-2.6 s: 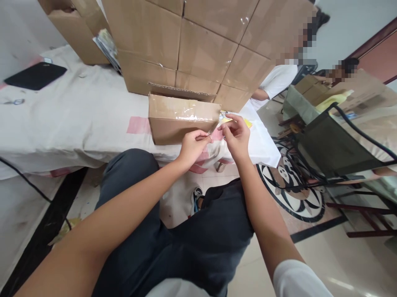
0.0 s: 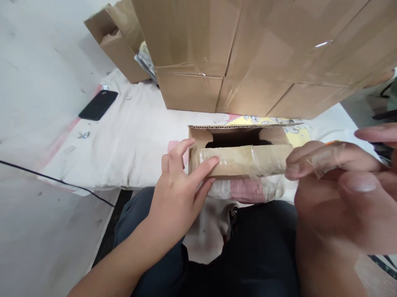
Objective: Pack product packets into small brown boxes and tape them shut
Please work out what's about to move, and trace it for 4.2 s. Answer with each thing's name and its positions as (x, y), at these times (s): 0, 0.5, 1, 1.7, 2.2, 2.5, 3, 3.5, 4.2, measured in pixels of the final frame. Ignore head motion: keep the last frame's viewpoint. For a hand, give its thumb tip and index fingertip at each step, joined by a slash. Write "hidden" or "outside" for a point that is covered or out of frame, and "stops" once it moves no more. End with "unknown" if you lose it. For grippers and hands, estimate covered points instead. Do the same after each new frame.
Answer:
small brown cardboard box: (239, 157) (239, 154) (237, 153) (231, 152) (234, 153) (235, 153) (227, 154) (224, 155) (229, 156)
strip of clear tape: (319, 159) outside (341, 102) (281, 123) (264, 126) (253, 129) (231, 134) (214, 145) (221, 148)
left hand: (206, 177)/(217, 160) (212, 178)/(214, 165) (213, 178)/(217, 162) (214, 185)/(217, 162) (207, 177)/(216, 152) (208, 177)/(216, 145) (211, 168)/(191, 131) (205, 166)/(184, 126) (207, 165)/(211, 150)

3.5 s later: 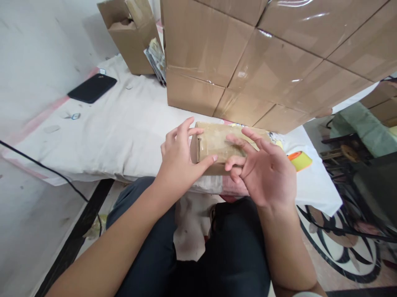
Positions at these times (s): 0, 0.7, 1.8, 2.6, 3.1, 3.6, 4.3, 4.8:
small brown cardboard box: (226, 148) (231, 151) (228, 151) (241, 169) (264, 197) (253, 201) (250, 189) (241, 161)
strip of clear tape: (226, 136) (227, 141) (232, 139) (263, 167) (268, 216) (285, 181) (260, 158) hidden
left hand: (212, 155)/(199, 119) (213, 155)/(216, 143) (213, 157)/(215, 137) (233, 169)/(225, 142) (209, 184)/(197, 150) (170, 216)/(173, 205) (218, 168)/(217, 170) (200, 140)/(204, 144)
right hand: (262, 137)/(241, 131) (271, 144)/(251, 142) (253, 143)/(251, 143) (311, 199)/(296, 179) (293, 254)/(299, 245) (319, 208)/(300, 176) (326, 183)/(312, 146) unknown

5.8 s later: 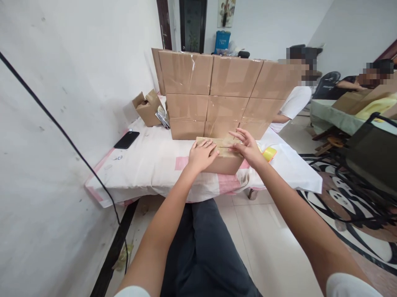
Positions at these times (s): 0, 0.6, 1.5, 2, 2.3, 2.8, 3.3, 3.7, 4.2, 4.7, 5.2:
strip of clear tape: (228, 140) (229, 139) (228, 141) (226, 141) (224, 141) (224, 143) stops
right hand: (232, 144)/(236, 130) (231, 141)/(236, 127) (229, 142)/(236, 127) (229, 140)/(237, 124) (228, 140)/(237, 124) (226, 146)/(232, 130) (225, 149)/(230, 130) (226, 148)/(232, 129) (227, 149)/(229, 128) (229, 151)/(228, 130) (229, 152)/(229, 131)

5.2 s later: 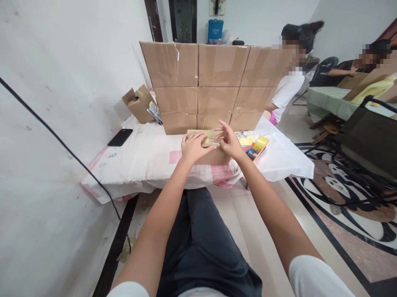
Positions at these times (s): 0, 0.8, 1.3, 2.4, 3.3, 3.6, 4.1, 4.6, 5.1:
small brown cardboard box: (210, 148) (211, 144) (212, 145) (211, 143) (214, 145) (216, 149) (260, 160) (289, 129) (270, 111)
left hand: (215, 145)/(208, 137) (215, 146)/(208, 139) (215, 145)/(209, 139) (220, 149)/(225, 143) (226, 155)/(225, 146) (216, 167)/(221, 156) (198, 168)/(204, 159) (200, 171)/(200, 157) (200, 170)/(199, 161)
right hand: (219, 142)/(218, 121) (216, 127)/(218, 116) (220, 122)/(224, 108) (215, 130)/(221, 135) (217, 134)/(220, 135) (220, 163)/(232, 141) (257, 195)/(279, 175) (282, 144)/(302, 136) (254, 126)/(261, 112)

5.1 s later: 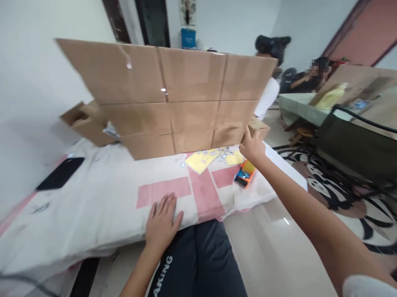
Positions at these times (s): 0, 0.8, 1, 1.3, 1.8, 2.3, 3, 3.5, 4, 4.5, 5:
small brown cardboard box: (92, 125) (82, 120) (86, 116) (29, 123) (139, 211) (173, 225) (178, 227) (176, 212) (180, 212) (182, 206) (181, 202)
white and brown product packet: (112, 130) (109, 129) (116, 130) (88, 139) (233, 168) (190, 149) (173, 185) (167, 194) (175, 200) (178, 196) (177, 200)
left hand: (180, 211)/(179, 196) (98, 131)/(82, 121) (104, 124)/(102, 123) (71, 145)/(70, 146) (129, 225)/(117, 242) (136, 234)/(148, 230) (153, 240)/(165, 213) (149, 227)/(132, 211) (155, 223)/(130, 201) (154, 220)/(143, 201) (156, 219)/(144, 205)
right hand: (241, 144)/(246, 127) (99, 148)/(99, 138) (105, 147)/(105, 137) (85, 165)/(82, 150) (245, 195)/(246, 189) (232, 176)/(230, 169) (198, 197)/(196, 191) (187, 197)/(186, 198) (213, 180)/(215, 165) (201, 190)/(204, 168) (203, 175)/(207, 172)

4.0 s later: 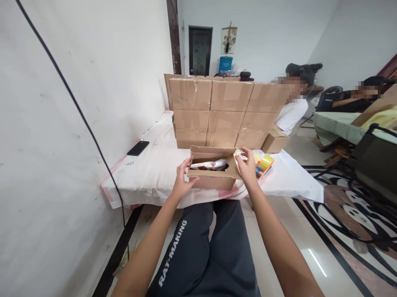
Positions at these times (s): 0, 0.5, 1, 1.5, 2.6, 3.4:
small brown cardboard box: (213, 170) (213, 170) (213, 167) (211, 166) (216, 155) (212, 160)
left hand: (196, 176)/(186, 159) (196, 174)/(192, 161) (197, 173)/(193, 163) (199, 170)/(197, 160) (222, 170)/(225, 164) (223, 169)/(226, 155)
right hand: (235, 156)/(237, 150) (225, 167)/(228, 155) (228, 157)/(230, 157) (226, 154)/(227, 156) (230, 155)/(231, 147) (236, 167)/(232, 164)

